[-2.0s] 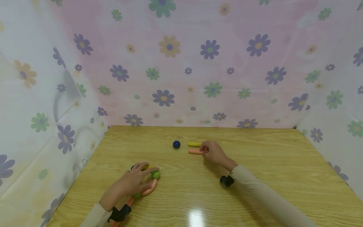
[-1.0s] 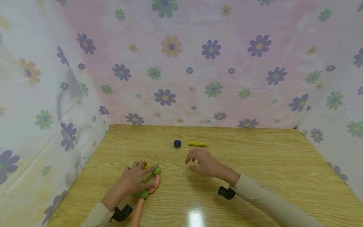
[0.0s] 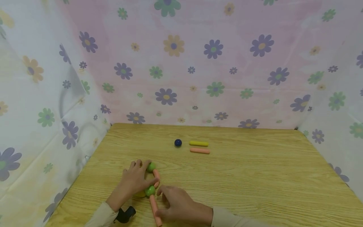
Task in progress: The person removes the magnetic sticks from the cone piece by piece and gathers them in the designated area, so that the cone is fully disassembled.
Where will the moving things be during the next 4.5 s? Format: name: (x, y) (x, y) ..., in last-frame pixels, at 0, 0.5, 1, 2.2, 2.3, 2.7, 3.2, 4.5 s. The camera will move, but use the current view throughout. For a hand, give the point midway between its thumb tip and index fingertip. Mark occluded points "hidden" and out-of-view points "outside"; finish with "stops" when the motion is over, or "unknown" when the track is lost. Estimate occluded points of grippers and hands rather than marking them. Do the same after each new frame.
straight orange magnetic stick: (155, 210) (168, 196) (171, 184) (172, 184) (173, 184) (177, 178) (185, 170) (197, 159)
curved yellow magnetic stick: (141, 194) (145, 195) (150, 192) (154, 187) stops
green magnetic ball: (151, 167) (146, 167) hidden (135, 168) (133, 168) (133, 168) hidden hidden
green magnetic ball: (150, 190) (157, 186) (158, 180) (158, 172) stops
left hand: (158, 171) (154, 170) (159, 179) (162, 171) stops
right hand: (158, 205) (167, 197) (176, 187) (176, 187) (177, 187) (182, 180) (190, 172) (202, 159)

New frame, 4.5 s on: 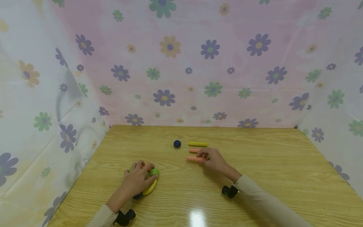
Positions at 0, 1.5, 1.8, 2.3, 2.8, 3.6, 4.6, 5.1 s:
curved yellow magnetic stick: (151, 188) (151, 190) (152, 190) (156, 189) (156, 187) (157, 187) (164, 184) (171, 184)
curved yellow magnetic stick: hidden hidden hidden hidden hidden (137, 203) (146, 205) (150, 204)
dark blue magnetic ball: (138, 196) (137, 197) (139, 197) (143, 199) (143, 200) (149, 199) (159, 195) (164, 193)
green magnetic ball: (154, 173) (154, 174) (154, 174) (154, 174) (154, 174) (152, 173) (147, 173) (143, 171)
left hand: (159, 174) (157, 179) (157, 179) (159, 179) (157, 181) (152, 176) (154, 173) (149, 171)
right hand: (200, 160) (204, 159) (202, 158) (193, 166) (177, 177) (160, 178) (162, 175) (168, 177)

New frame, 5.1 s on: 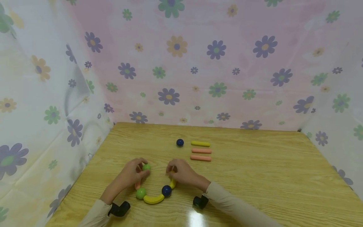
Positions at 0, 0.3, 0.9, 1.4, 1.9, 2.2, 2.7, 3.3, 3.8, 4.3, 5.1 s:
curved yellow magnetic stick: (173, 182) (177, 184) (182, 189) (181, 189) (182, 190) (183, 190) (183, 189) (188, 191) (195, 188) (208, 180) (223, 164)
curved yellow magnetic stick: (153, 200) (156, 200) (155, 201) (156, 201) (156, 201) (158, 198) (160, 196) (164, 196) stops
green magnetic ball: (141, 193) (144, 191) (145, 190) (147, 189) (147, 189) (147, 186) (148, 181) stops
curved orange magnetic stick: (137, 185) (138, 184) (137, 183) (138, 186) (140, 179) (141, 174) (143, 172) (142, 176) stops
left hand: (152, 169) (148, 168) (145, 169) (146, 170) (161, 187) (170, 196) (172, 195) (178, 193) (175, 191) stops
right hand: (171, 175) (175, 177) (186, 187) (184, 191) (184, 192) (185, 193) (186, 192) (191, 194) (199, 191) (211, 182) (225, 165)

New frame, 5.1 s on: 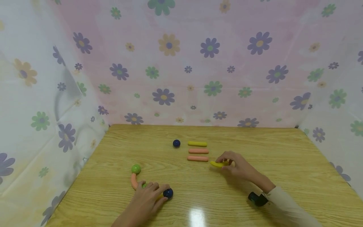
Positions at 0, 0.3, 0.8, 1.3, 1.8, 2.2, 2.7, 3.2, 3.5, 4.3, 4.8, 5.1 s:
curved yellow magnetic stick: (219, 165) (222, 158) (224, 151) (223, 147) stops
dark blue magnetic ball: (168, 193) (169, 193) (169, 193) (169, 193) (169, 193) (169, 193) (168, 194) (168, 194) (168, 194) (169, 194) (172, 190) (176, 185)
left hand: (172, 194) (172, 193) (172, 193) (172, 193) (172, 194) (171, 195) (164, 197) (161, 202) stops
right hand: (222, 166) (226, 159) (227, 151) (227, 147) (227, 147) (228, 148) (214, 163) (199, 183) (186, 193) (170, 196) (172, 193) (176, 188)

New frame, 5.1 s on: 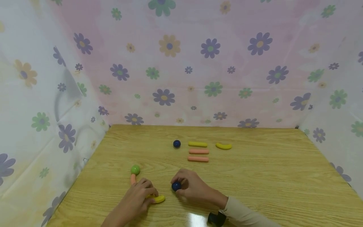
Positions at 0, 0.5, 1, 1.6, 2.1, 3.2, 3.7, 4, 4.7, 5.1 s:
curved yellow magnetic stick: (158, 199) (157, 199) (157, 199) (157, 200) (158, 200) (156, 199) (156, 199) (158, 198) (163, 197) (169, 197)
dark blue magnetic ball: (176, 186) (179, 175) (177, 164) (177, 154) stops
green magnetic ball: (136, 170) (136, 170) (136, 170) (136, 170) (136, 170) (134, 172) (134, 171) (134, 173) (134, 178) (132, 177)
curved orange magnetic stick: (133, 180) (133, 180) (133, 180) (133, 180) (133, 180) (132, 178) (135, 183) (137, 186) (142, 193) (141, 190)
left hand: (160, 201) (160, 200) (160, 201) (160, 201) (160, 201) (154, 196) (150, 195) (152, 195) (158, 195) (156, 191)
right hand: (176, 189) (179, 177) (177, 166) (178, 155) (178, 153) (178, 159) (168, 190) (165, 202) (166, 198) (173, 200)

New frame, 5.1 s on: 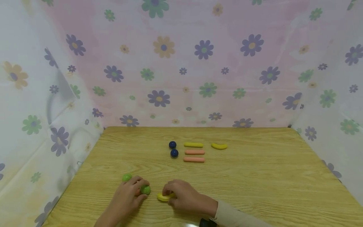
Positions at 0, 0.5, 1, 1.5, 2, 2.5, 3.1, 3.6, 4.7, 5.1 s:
curved yellow magnetic stick: (165, 199) (183, 191) (202, 183) (215, 173) (220, 163) (220, 155) stops
left hand: (152, 193) (152, 192) (152, 192) (152, 192) (152, 193) (152, 192) (152, 192) (152, 192) (140, 191) (139, 193)
right hand: (169, 201) (185, 193) (204, 186) (219, 174) (224, 163) (223, 156) (225, 156) (225, 154) (175, 187) (155, 190)

